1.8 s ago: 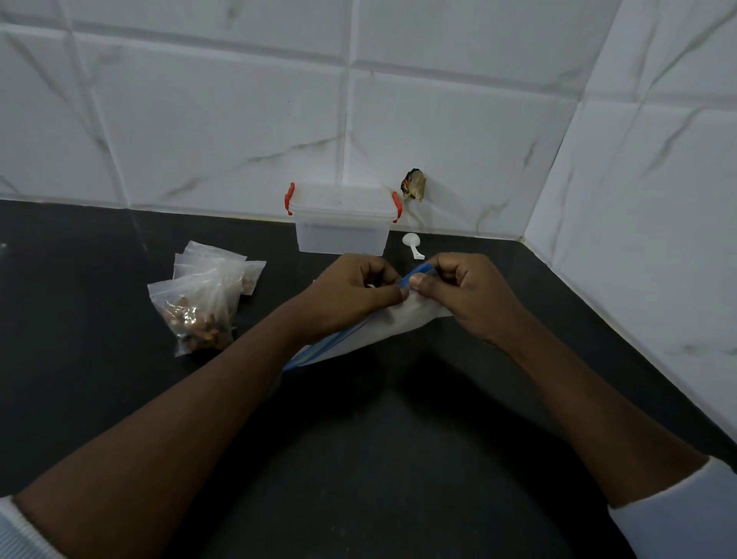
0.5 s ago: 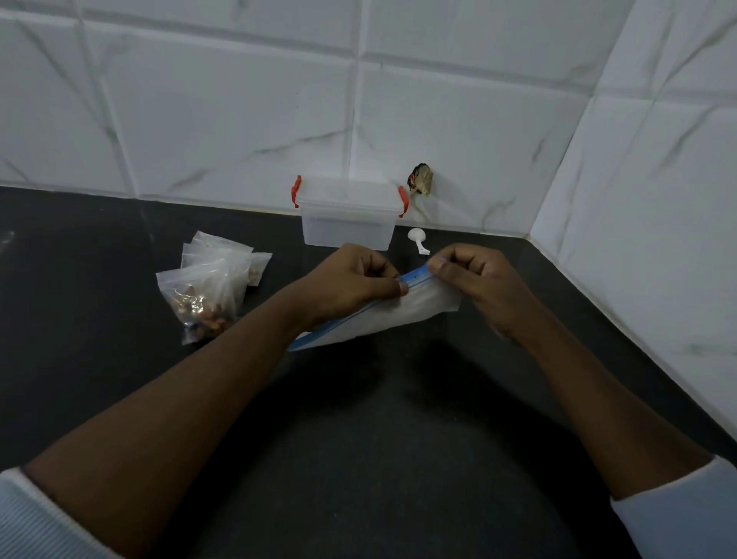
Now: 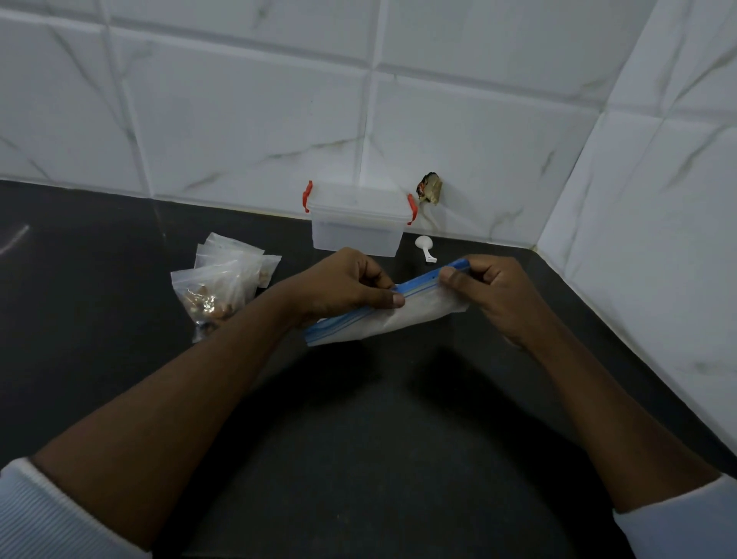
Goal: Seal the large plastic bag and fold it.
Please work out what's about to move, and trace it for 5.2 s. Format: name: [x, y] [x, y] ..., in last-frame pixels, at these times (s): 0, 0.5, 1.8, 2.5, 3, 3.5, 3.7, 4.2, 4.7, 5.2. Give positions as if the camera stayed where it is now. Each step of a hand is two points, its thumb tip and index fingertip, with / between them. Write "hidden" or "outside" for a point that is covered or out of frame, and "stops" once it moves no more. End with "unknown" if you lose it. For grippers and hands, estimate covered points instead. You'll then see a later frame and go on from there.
large zip bag with blue seal: [389, 311] [389, 313] [390, 314] [393, 309] [394, 309] [391, 326] [389, 325] [390, 324] [388, 320] [389, 312]
left hand: [398, 298]/[391, 303] [399, 303]/[388, 306] [394, 307]/[385, 309] [371, 302]/[364, 302] [358, 300]/[354, 297] [331, 348]/[333, 349] [333, 354]/[330, 342] [342, 360]/[366, 354] [365, 351]/[366, 347] [359, 336]/[362, 329]
right hand: [443, 273]/[436, 274] [437, 278]/[434, 276] [416, 303]/[406, 296] [425, 302]/[422, 309] [430, 309]/[425, 310] [451, 365]/[440, 354] [449, 363]/[444, 350] [439, 366]/[436, 362] [434, 366]/[435, 359] [433, 343]/[431, 339]

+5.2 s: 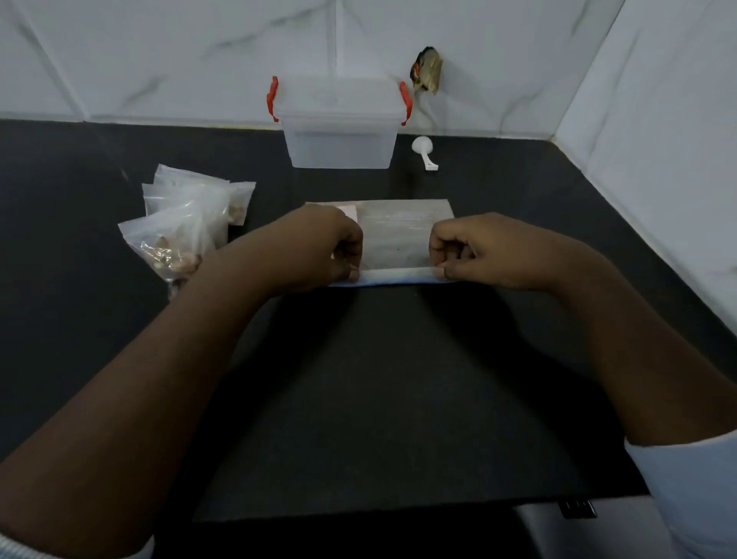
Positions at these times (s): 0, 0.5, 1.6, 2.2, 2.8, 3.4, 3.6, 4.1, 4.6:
large zip bag with blue seal: [386, 242] outside outside outside outside outside outside outside outside
left hand: [354, 272]/[357, 264] [342, 282]/[350, 275] [348, 244]/[350, 230] [340, 234]/[342, 222] [327, 212]/[327, 208] [345, 170]/[338, 171] [412, 142]/[403, 141] [519, 180]/[505, 189] [523, 205]/[535, 195]
right hand: [437, 273]/[435, 269] [448, 284]/[436, 274] [462, 248]/[446, 234] [454, 227]/[448, 227] [448, 211]/[438, 206] [475, 212]/[464, 222] [521, 223]/[508, 231] [588, 283]/[592, 276] [502, 279]/[527, 242]

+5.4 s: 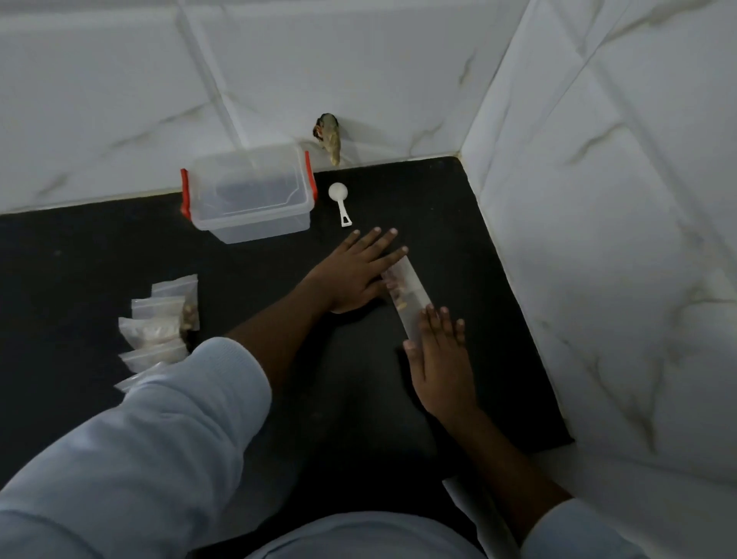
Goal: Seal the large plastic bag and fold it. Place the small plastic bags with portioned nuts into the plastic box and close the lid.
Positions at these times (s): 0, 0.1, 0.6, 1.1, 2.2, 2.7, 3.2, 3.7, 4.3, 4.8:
clear plastic box with red latches: [253, 204] [253, 204] [253, 204] [265, 246] [288, 310] [290, 310] [301, 309] [286, 305] stops
clear plastic box lid: [249, 184] [249, 184] [249, 184] [264, 238] [291, 304] [289, 306] [289, 287] [303, 354] [315, 407] [315, 406]
small bag of nuts: [140, 377] [140, 377] [140, 377] [140, 377] [140, 377] [140, 377] [140, 377] [140, 377] [140, 377] [151, 392]
left hand: [393, 283]/[403, 245] [371, 294]/[380, 255] [254, 249]/[223, 196] [198, 258]/[188, 254] [212, 315]/[226, 315] [304, 345]/[268, 252] [300, 345]/[296, 257] [285, 365]/[273, 305] [252, 403]/[245, 387] [169, 399]/[114, 389]
right hand: [408, 338]/[422, 310] [395, 333]/[408, 304] [293, 217]/[310, 184] [320, 233]/[328, 221] [320, 291]/[324, 255] [356, 276]/[349, 274] [347, 285]/[343, 276] [365, 307]/[357, 298] [360, 370]/[362, 369] [301, 377]/[299, 380]

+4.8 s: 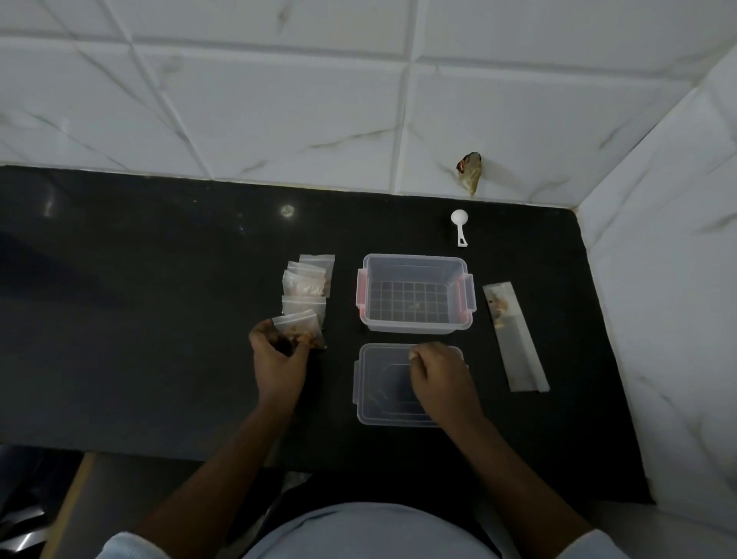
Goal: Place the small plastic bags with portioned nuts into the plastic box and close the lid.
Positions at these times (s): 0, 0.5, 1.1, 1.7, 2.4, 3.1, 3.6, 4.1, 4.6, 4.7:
small bag of nuts: [299, 330] [371, 289] [385, 302] stops
small bag of nuts: [304, 307] [303, 310] [301, 313] [408, 296] [415, 308] [415, 308] [415, 308] [415, 308] hidden hidden
small bag of nuts: [303, 285] [303, 285] [303, 285] [305, 281] [292, 289] [424, 293] [424, 291] hidden hidden hidden
small bag of nuts: [307, 270] [307, 270] [307, 270] [307, 270] [307, 270] [307, 270] [306, 279] [358, 253] [399, 292] [397, 290]
left hand: [307, 340]/[272, 320] [341, 302]/[319, 274] [308, 323]/[278, 300] [315, 287]/[296, 268] [302, 304]/[275, 281] [325, 268]/[316, 252] [313, 292]/[291, 271] [355, 269]/[325, 228] [312, 269]/[300, 254] [308, 277]/[295, 261]
right hand: [414, 353]/[410, 356] [382, 294]/[380, 294] [390, 301]/[405, 301] [425, 297]/[426, 291] [427, 282]/[421, 292] [439, 292]/[437, 279] [421, 299]/[419, 293] [391, 256]/[385, 254] [417, 277]/[417, 280] [408, 275]/[410, 266]

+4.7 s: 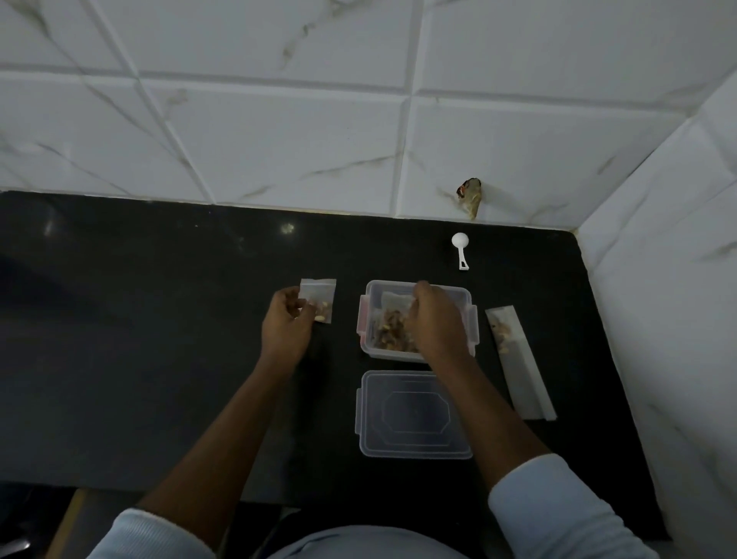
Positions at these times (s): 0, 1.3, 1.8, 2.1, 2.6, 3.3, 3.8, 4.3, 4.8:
clear plastic box lid: [416, 414] [416, 414] [416, 414] [418, 416] [423, 319] [420, 321] stops
small bag of nuts: [317, 301] [416, 321] [418, 326] [418, 326] hidden hidden hidden hidden hidden
left hand: [310, 304]/[296, 288] [361, 289]/[353, 271] [355, 359]/[351, 361] [369, 388]/[367, 389] [372, 309]/[361, 286] [370, 308]/[358, 287] [406, 221]/[387, 190] [450, 297]/[441, 266] [450, 306]/[444, 274]
right hand: [411, 301]/[412, 292] [437, 317]/[436, 309] [489, 333]/[482, 336] [465, 403]/[468, 389] [480, 321]/[489, 294] [492, 258]/[507, 235] [448, 277]/[463, 259] [495, 303]/[479, 311] [467, 343]/[471, 318]

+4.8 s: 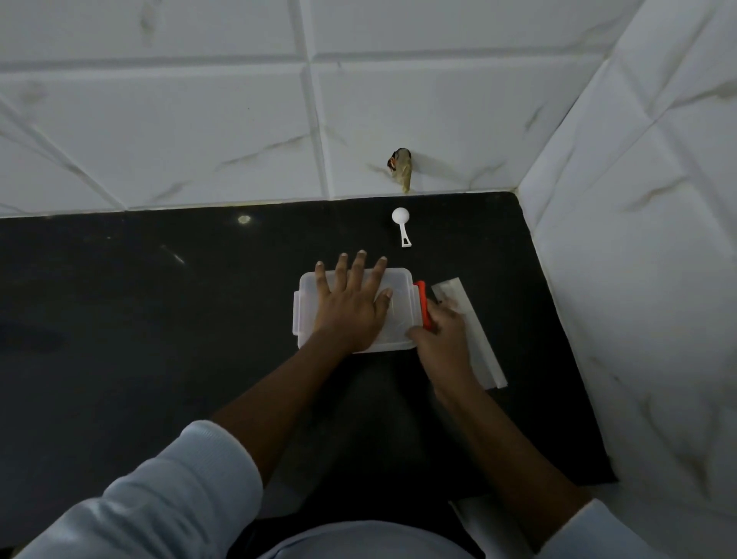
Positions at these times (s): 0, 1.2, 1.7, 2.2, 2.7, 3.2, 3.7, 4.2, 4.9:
large zip bag with blue seal: [474, 334] [474, 334] [474, 334] [460, 308] [475, 312] [486, 319] [481, 323] stops
clear plastic box with red latches: [358, 313] [356, 313] [357, 313] [356, 314] [355, 314] [356, 314] [328, 243] [329, 225] [330, 223]
clear plastic box lid: [357, 310] [355, 310] [355, 310] [355, 311] [355, 310] [355, 309] [327, 231] [328, 214] [330, 212]
left hand: [388, 291]/[380, 258] [289, 302]/[305, 300] [301, 301]/[298, 296] [293, 307]/[263, 289] [296, 316]/[269, 296] [293, 311]/[285, 293] [282, 237]/[276, 221] [279, 207]/[285, 212] [287, 232]/[297, 228]
right hand: [408, 328]/[411, 300] [342, 307]/[352, 271] [340, 308]/[351, 273] [449, 342]/[455, 308] [457, 339]/[471, 307] [451, 321]/[467, 296] [378, 232]/[385, 210] [394, 217]/[403, 205] [403, 243]/[416, 244]

